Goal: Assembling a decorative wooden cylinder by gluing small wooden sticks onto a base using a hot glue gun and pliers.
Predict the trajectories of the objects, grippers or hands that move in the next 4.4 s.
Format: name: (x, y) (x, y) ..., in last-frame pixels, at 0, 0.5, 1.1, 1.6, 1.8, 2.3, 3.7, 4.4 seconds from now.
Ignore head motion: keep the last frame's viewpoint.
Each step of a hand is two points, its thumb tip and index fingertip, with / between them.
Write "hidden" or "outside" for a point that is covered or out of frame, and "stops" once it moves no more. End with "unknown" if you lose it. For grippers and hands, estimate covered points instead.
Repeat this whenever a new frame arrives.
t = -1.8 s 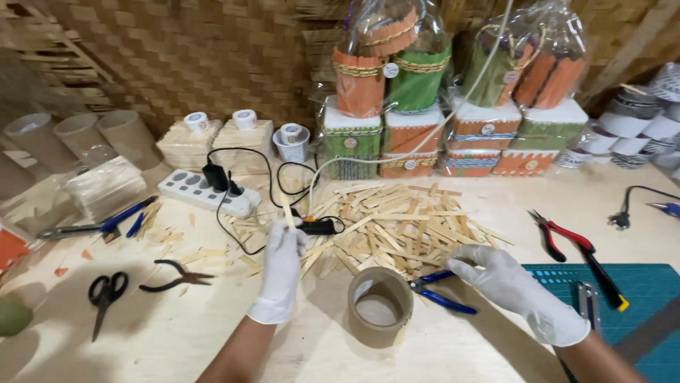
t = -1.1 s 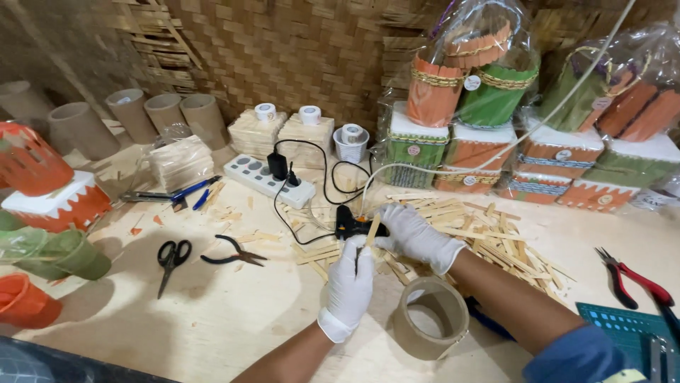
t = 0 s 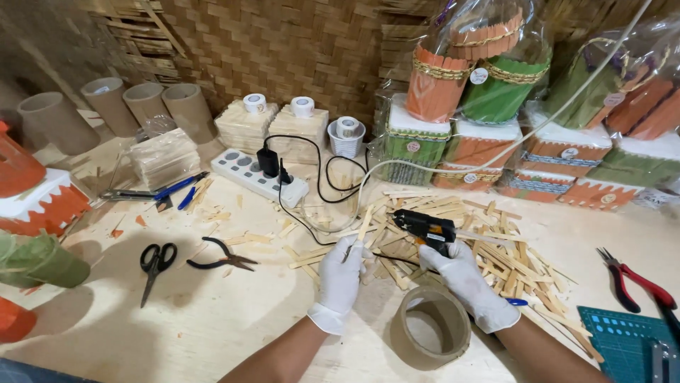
black hot glue gun: (425, 228) (414, 241) (415, 241) (416, 240) (417, 240) (414, 241) (379, 227) (379, 227)
flat wooden stick: (364, 226) (372, 230) (375, 232) (375, 232) (376, 232) (374, 231) (358, 199) (544, 271)
left hand: (359, 244)/(365, 237) (368, 250)/(373, 246) (369, 252)/(377, 254) (369, 252)/(376, 251) (369, 252)/(377, 251) (368, 251)/(376, 252) (365, 224)/(363, 211) (536, 306)/(535, 293)
right hand: (416, 247)/(421, 257) (405, 259)/(412, 263) (407, 261)/(416, 269) (409, 259)/(421, 272) (407, 258)/(420, 274) (405, 262)/(414, 274) (399, 218)/(397, 212) (509, 305)/(519, 292)

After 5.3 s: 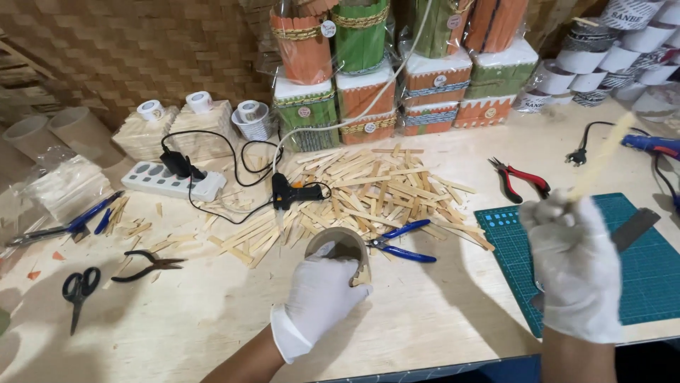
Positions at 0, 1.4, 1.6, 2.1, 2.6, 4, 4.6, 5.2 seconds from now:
cardboard cylinder base: (340, 255) (365, 265) stops
flat wooden stick: (600, 160) (368, 274) (368, 274) (368, 275) (370, 276) (367, 278) (361, 284) (362, 269)
left hand: (366, 285)/(344, 286) (368, 280)/(368, 268) (365, 277)/(368, 265) (362, 273)/(366, 268) (361, 273)/(366, 270) (358, 273)/(363, 274) (364, 278)/(360, 280) (362, 271)/(364, 267)
right hand: (578, 193)/(576, 197) (400, 290)/(397, 275) (404, 291)/(397, 276) (404, 295)/(397, 279) (406, 279)/(402, 268) (401, 278)/(396, 268) (378, 288)/(410, 283) (391, 275)/(401, 274)

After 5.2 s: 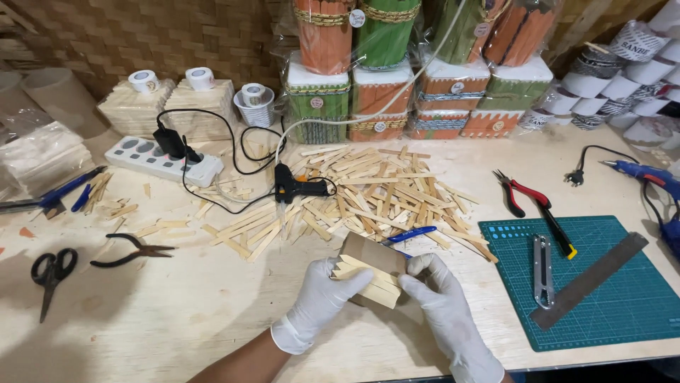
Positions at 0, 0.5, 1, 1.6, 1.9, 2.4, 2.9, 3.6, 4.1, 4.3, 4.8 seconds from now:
cardboard cylinder base: (369, 269) (364, 262) (306, 274) (300, 268) (305, 276) (293, 271) stops
flat wooden stick: (371, 270) (371, 275) (326, 304) hidden hidden hidden hidden hidden hidden hidden hidden
left hand: (371, 272)/(372, 268) (370, 281)/(365, 277) (332, 310)/(290, 321) (321, 295)/(302, 299) (326, 304)/(306, 266) (270, 300)/(271, 304) (251, 188)/(251, 200) (234, 199)/(235, 190) (228, 202)/(230, 193) stops
right hand: (400, 278)/(410, 277) (403, 298)/(403, 293) (415, 304)/(418, 302) (444, 303)/(446, 299) (447, 302)/(450, 298) (444, 302)/(447, 292) (425, 243)/(431, 246) (383, 190)/(390, 179) (396, 191)/(402, 184) (392, 195)/(393, 188) (367, 162)/(368, 155)

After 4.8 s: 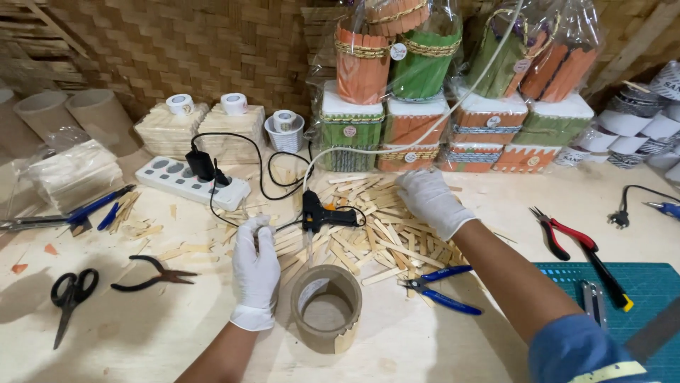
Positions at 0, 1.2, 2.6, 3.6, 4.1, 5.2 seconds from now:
cardboard cylinder base: (326, 307) (326, 307) (395, 290) (387, 302) stops
flat wooden stick: hidden hidden (400, 307) (390, 317) (390, 322) (391, 324)
flat wooden stick: hidden hidden (434, 293) (396, 311) stops
left hand: (261, 229)/(265, 219) (259, 227)/(263, 216) (396, 315)/(386, 314) (388, 324)/(390, 310) (379, 308)/(382, 313) (380, 311)/(382, 313)
right hand: (398, 192)/(398, 184) (405, 205)/(409, 205) (465, 311)/(468, 302) (428, 327)/(434, 330) (428, 329)/(430, 328) (429, 329)/(431, 338)

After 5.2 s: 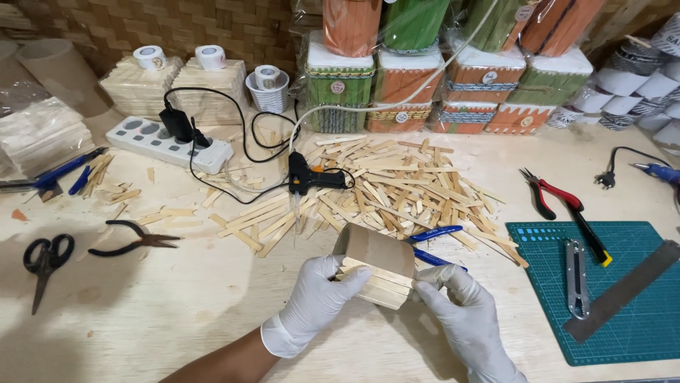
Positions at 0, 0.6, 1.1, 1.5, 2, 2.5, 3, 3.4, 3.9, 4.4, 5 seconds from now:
cardboard cylinder base: (375, 264) (373, 264) (354, 244) (341, 231) (333, 228) (324, 223) (327, 226) (333, 231) stops
flat wooden stick: (381, 272) (381, 275) (365, 251) (353, 233) (345, 228) (335, 222) (327, 209) (335, 215) (335, 219) (335, 225) (341, 226)
blue-handled cutting pliers: (429, 245) (429, 245) (429, 245) (424, 245) (435, 240) (406, 247) (397, 273) (396, 262) (391, 264) (393, 270) (399, 271)
left hand: (368, 270)/(370, 272) (368, 271)/(365, 281) (346, 249)/(320, 271) (333, 233)/(309, 256) (324, 230)/(318, 241) (313, 232)/(316, 233) (299, 214)/(313, 202) (305, 220)/(318, 209) (305, 226)/(317, 215) (304, 231)/(313, 218) (312, 236)/(321, 221)
right hand: (417, 286)/(419, 294) (416, 289)/(415, 287) (458, 258)/(452, 250) (429, 272)/(444, 220) (430, 257)/(438, 224) (410, 259)/(392, 267) (395, 290)/(393, 266) (389, 283)/(399, 251) (385, 285)/(393, 257) (388, 288)/(393, 263) (394, 286)/(404, 272)

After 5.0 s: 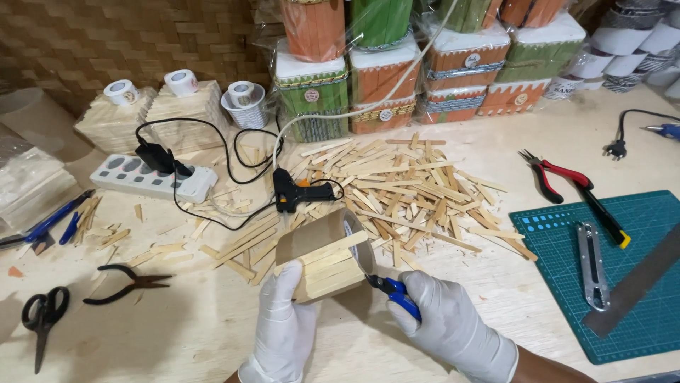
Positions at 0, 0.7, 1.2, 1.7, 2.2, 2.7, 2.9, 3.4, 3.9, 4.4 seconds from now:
flat wooden stick: (327, 249) (319, 239) (328, 253) (308, 256) (331, 258) (335, 260) (337, 263) stops
blue-handled cutting pliers: (393, 290) (395, 282) (390, 286) (384, 317) (403, 286) (392, 281) stops
left hand: (297, 264)/(307, 245) (287, 257)/(288, 246) (298, 266)/(305, 253) (280, 254)/(291, 236) (300, 269)/(302, 274) (311, 271)/(313, 280) (316, 276)/(315, 260) stops
right hand: (393, 303)/(403, 286) (392, 300)/(392, 274) (388, 306)/(385, 272) (378, 339)/(387, 288) (398, 305)/(401, 268) (398, 296)/(388, 290) (396, 300)/(381, 285) (397, 301)/(382, 289) (396, 301)/(381, 284) (394, 300)/(387, 296)

